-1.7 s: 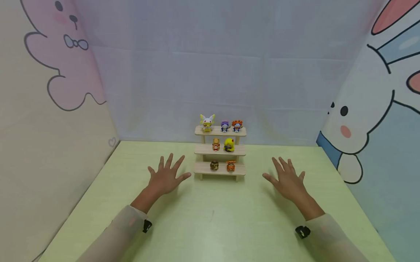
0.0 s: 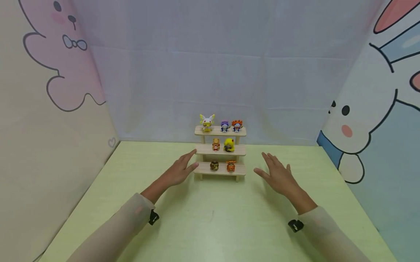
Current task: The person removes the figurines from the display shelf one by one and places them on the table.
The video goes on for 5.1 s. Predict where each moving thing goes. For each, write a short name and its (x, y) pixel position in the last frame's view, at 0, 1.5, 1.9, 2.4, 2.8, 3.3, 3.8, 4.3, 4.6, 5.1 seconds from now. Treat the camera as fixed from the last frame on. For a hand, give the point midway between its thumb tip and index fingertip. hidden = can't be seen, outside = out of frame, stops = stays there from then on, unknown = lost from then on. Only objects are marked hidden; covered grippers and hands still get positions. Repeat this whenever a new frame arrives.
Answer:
right hand: (258, 161) (249, 154) (247, 148) (246, 140) (245, 132) (243, 126) (237, 123) stops

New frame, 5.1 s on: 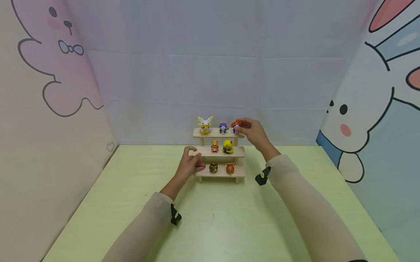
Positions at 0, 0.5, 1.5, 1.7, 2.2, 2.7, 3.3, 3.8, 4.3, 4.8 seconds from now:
orange-headed figurine with white face: (236, 127) (241, 127) (252, 132) (252, 135) (252, 143) (253, 148) (254, 154) stops
right hand: (234, 124) (240, 124) (250, 130) (251, 133) (251, 140) (252, 146) (252, 153) stops

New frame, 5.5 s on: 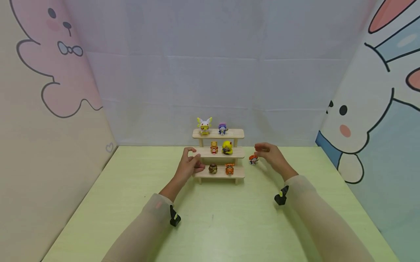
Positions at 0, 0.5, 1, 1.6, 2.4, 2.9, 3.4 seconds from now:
right hand: (254, 149) (252, 142) (249, 135) (243, 129) (233, 126) (228, 127) (223, 126)

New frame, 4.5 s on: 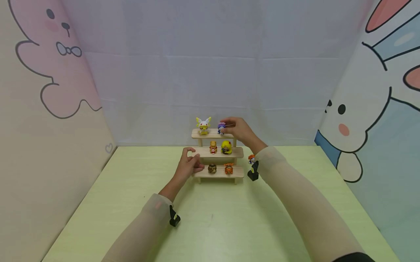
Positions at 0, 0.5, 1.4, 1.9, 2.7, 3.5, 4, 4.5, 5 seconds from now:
purple figurine: (222, 129) (223, 128) (232, 128) (239, 129) (251, 132) (259, 141) (263, 147) (265, 152) (264, 156)
right hand: (219, 126) (221, 126) (229, 126) (237, 126) (248, 130) (257, 139) (261, 145) (262, 150) (262, 154)

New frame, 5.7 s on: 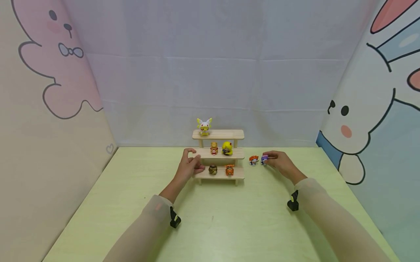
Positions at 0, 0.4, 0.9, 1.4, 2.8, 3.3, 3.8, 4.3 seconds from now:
right hand: (263, 157) (264, 158) (265, 157) (267, 152) (255, 136) (249, 131) (240, 128) (229, 127)

